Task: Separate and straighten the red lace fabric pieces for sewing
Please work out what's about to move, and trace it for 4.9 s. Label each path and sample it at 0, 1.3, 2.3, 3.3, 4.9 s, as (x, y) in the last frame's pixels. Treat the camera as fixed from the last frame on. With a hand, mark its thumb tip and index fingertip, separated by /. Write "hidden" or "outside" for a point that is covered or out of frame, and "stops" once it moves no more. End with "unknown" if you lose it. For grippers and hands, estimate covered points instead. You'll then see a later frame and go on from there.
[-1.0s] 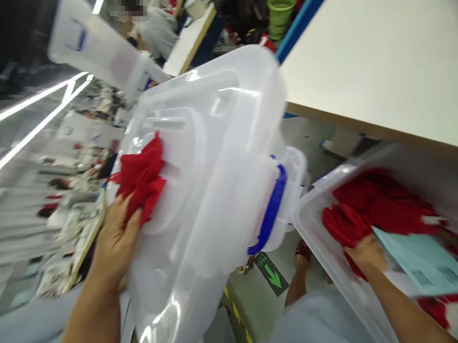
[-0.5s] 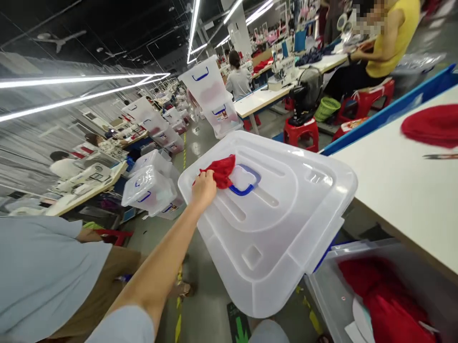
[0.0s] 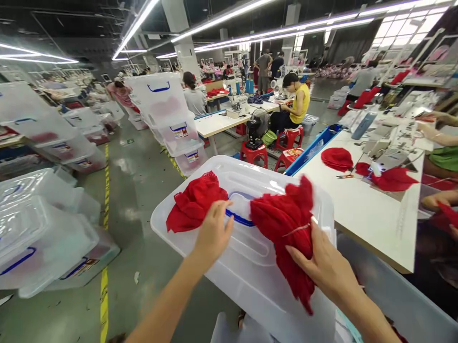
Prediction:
large bundle of red lace fabric: (288, 229) (295, 257) (278, 238) (272, 242) (274, 218)
left hand: (229, 214)/(234, 201) (288, 229)/(287, 222) (270, 233)/(277, 213) (281, 237)/(254, 206) (276, 249)/(284, 222)
right hand: (301, 248)/(308, 226) (416, 312)/(391, 304) (323, 235)/(315, 229) (280, 231)/(275, 214) unknown

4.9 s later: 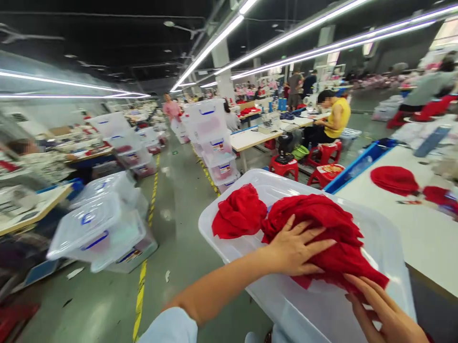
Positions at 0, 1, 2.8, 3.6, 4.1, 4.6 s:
large bundle of red lace fabric: (322, 238) (336, 241) (326, 239) stops
single red lace fabric piece: hidden (326, 216) outside outside outside outside
left hand: (326, 274)/(334, 244) (316, 184)/(317, 190) (350, 319)/(345, 314) outside/(374, 335) outside/(393, 342) (393, 337)/(394, 311)

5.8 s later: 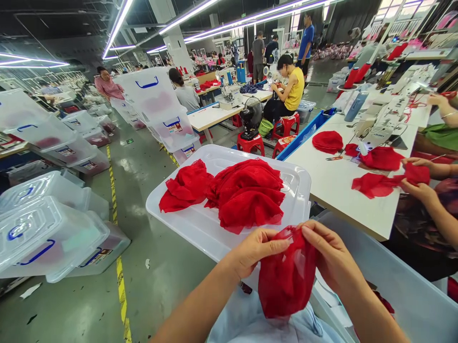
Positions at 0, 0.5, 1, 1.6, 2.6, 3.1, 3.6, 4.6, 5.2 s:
single red lace fabric piece: (287, 272) (292, 274) (307, 267) (306, 267) (317, 278) (292, 270) (291, 274) (316, 280) (315, 282)
left hand: (292, 249)/(295, 252) (294, 253)/(300, 253) (322, 287)/(303, 297) (317, 282)/(311, 288) (333, 307)/(309, 316) (307, 251)/(311, 249) (279, 242)/(294, 253) (311, 263)/(305, 268) (308, 257)/(298, 275)
right hand: (303, 229)/(302, 240) (316, 226)/(312, 234) (316, 219)/(318, 233) (326, 210)/(325, 224) (325, 208)/(329, 227) (329, 244)/(324, 244) (337, 252)/(333, 265) (343, 265)/(340, 282) (336, 268)/(344, 295)

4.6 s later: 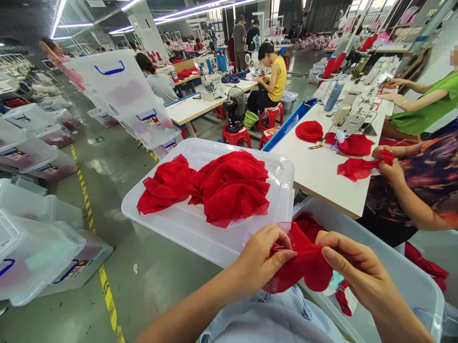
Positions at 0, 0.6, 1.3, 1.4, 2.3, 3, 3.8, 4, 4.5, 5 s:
single red lace fabric piece: (299, 262) (298, 264) (302, 261) (303, 260) (285, 268) (285, 262) (267, 263) (266, 264) (277, 260) (268, 256)
left hand: (294, 247)/(290, 253) (291, 242)/(283, 260) (286, 242)/(278, 255) (284, 240)/(274, 256) (294, 252)/(288, 264) (274, 232)/(269, 234) (262, 211)/(262, 229) (266, 210)/(262, 226) (266, 216)/(269, 226) (258, 209)/(261, 222)
right hand: (323, 245)/(321, 261) (316, 248)/(324, 271) (332, 240)/(334, 262) (334, 239)/(336, 260) (292, 260)/(296, 265) (301, 254)/(299, 262) (276, 272)/(287, 292) (275, 274)/(284, 295) (287, 240)/(293, 258) (279, 253)/(293, 273)

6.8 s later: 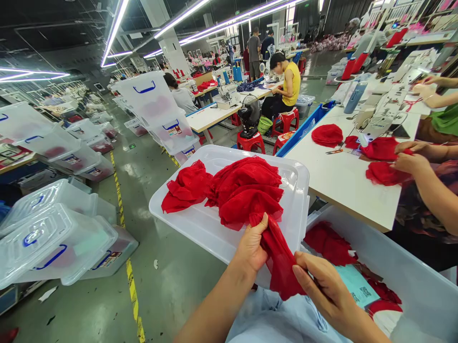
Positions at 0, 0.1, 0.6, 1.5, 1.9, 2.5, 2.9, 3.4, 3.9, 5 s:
single red lace fabric piece: (281, 257) (282, 259) (283, 250) (283, 247) (288, 247) (298, 253) (299, 251) (301, 254) (300, 255) (287, 262)
right hand: (296, 267)/(308, 288) (301, 256)/(310, 277) (301, 240)/(301, 235) (307, 248)/(303, 249) (327, 243)/(304, 250) (320, 246)/(313, 241) (324, 249)/(317, 241) (333, 256)/(325, 250) (328, 257)/(326, 259) (302, 262)/(310, 284)

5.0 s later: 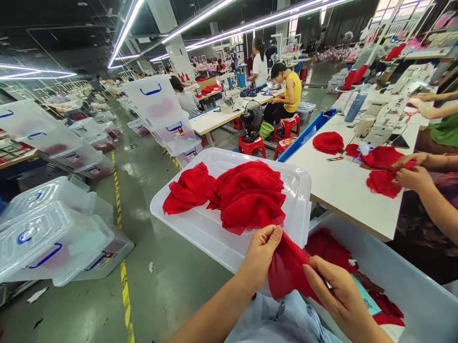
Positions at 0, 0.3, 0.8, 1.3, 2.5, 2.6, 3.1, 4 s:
single red lace fabric piece: (289, 268) (284, 278) (295, 266) (322, 252) (319, 270) (320, 268) (319, 274) (310, 240)
left hand: (285, 228)/(282, 246) (287, 223)/(279, 238) (289, 232)/(290, 241) (304, 234)/(296, 220) (315, 245)/(319, 246) (314, 243)/(320, 244) (315, 240)/(321, 246) (290, 238)/(286, 230)
right hand: (304, 268)/(313, 292) (296, 296)/(300, 318) (312, 250)/(313, 265) (330, 244)/(319, 231) (354, 277)/(319, 259) (352, 262)/(328, 249) (330, 260)/(317, 250) (348, 242)/(333, 244)

